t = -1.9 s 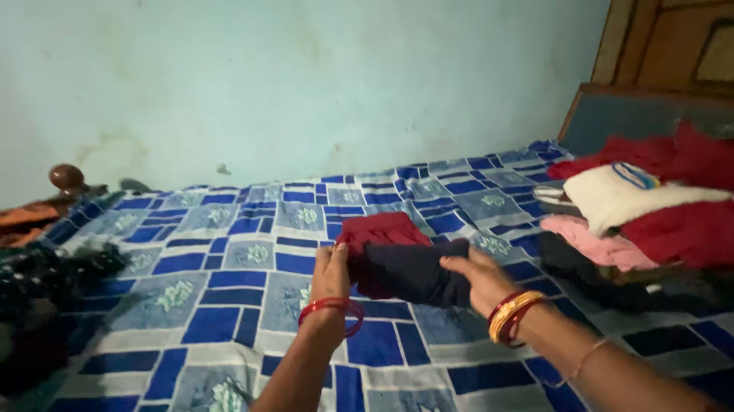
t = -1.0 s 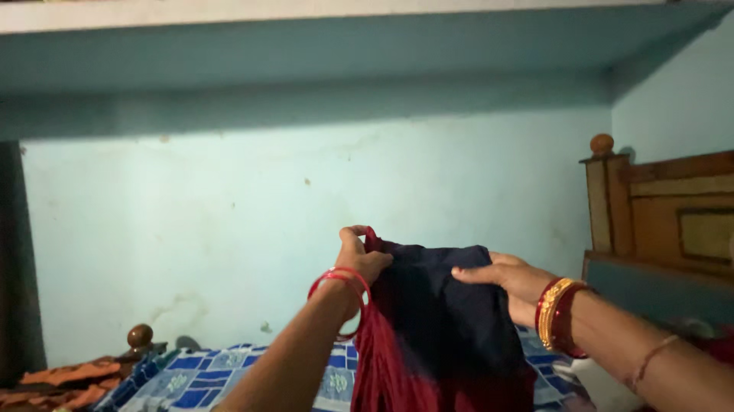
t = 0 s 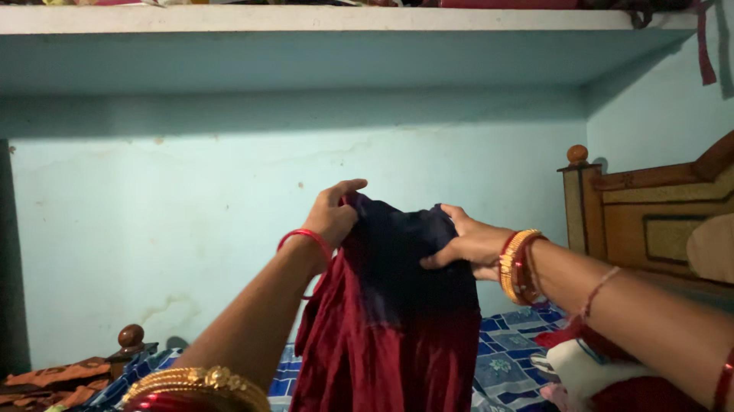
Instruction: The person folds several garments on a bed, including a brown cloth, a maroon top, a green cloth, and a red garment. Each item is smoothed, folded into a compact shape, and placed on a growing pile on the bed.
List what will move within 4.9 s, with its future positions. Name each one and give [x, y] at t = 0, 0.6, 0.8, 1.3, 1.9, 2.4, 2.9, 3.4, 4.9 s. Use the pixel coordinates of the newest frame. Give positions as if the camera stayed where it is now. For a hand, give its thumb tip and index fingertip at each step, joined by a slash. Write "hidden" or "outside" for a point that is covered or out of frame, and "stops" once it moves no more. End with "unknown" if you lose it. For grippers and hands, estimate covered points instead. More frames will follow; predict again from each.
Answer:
maroon garment with navy panel: [396, 332] [419, 324] [425, 332] [416, 376] [391, 378] outside outside outside outside
left hand: [352, 215]/[365, 182] [365, 207]/[350, 193] [379, 252]/[380, 223] [362, 285]/[349, 267] [344, 258]/[327, 264] [325, 343]/[323, 338] [343, 353]/[330, 330] outside outside
right hand: [424, 265]/[441, 207] [424, 211]/[428, 181] [431, 227]/[422, 197] [434, 270]/[437, 257] [427, 245]/[432, 253] [379, 326]/[388, 320] [371, 325]/[384, 321] outside outside

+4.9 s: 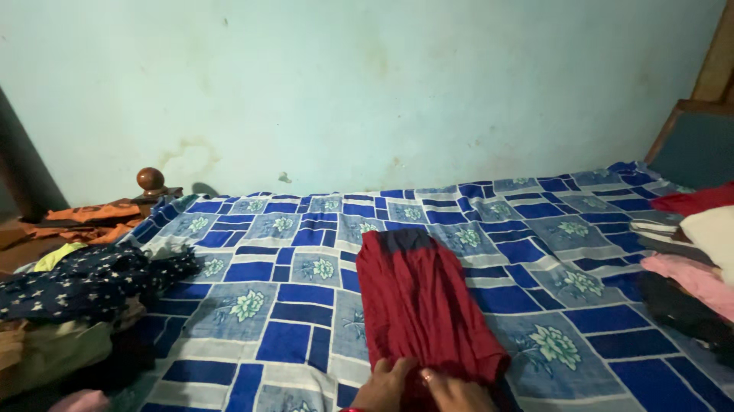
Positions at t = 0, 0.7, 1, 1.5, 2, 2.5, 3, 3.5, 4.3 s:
left hand: [403, 394]/[410, 360] [420, 385]/[419, 375] [393, 367]/[387, 342] [386, 379]/[377, 368] [411, 346]/[398, 334] [362, 364]/[361, 342] [388, 376]/[393, 362] [396, 385]/[398, 370] [412, 328]/[427, 310]
right hand: [439, 390]/[432, 379] [472, 383]/[474, 376] [464, 382]/[479, 383] [459, 380]/[478, 349] [451, 369]/[450, 346] [474, 375]/[473, 351] [494, 379]/[494, 357] [470, 375]/[468, 354] [476, 347]/[466, 339]

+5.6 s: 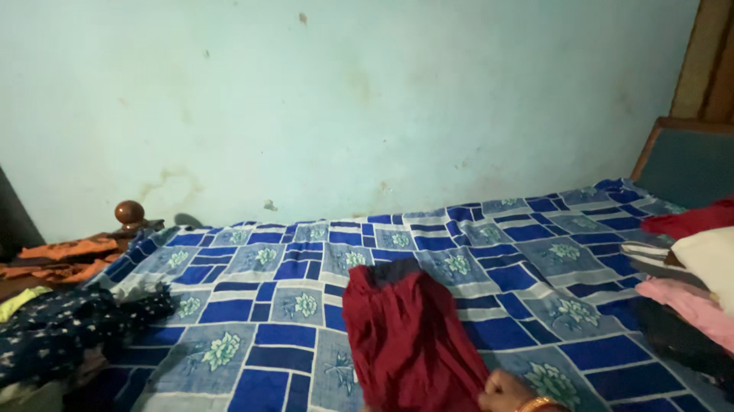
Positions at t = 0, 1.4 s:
maroon garment with navy panel: [411, 341] [424, 351]
left hand: [393, 390]/[386, 379] [377, 294]/[365, 301]
right hand: [485, 396]/[496, 391] [433, 284]/[432, 284]

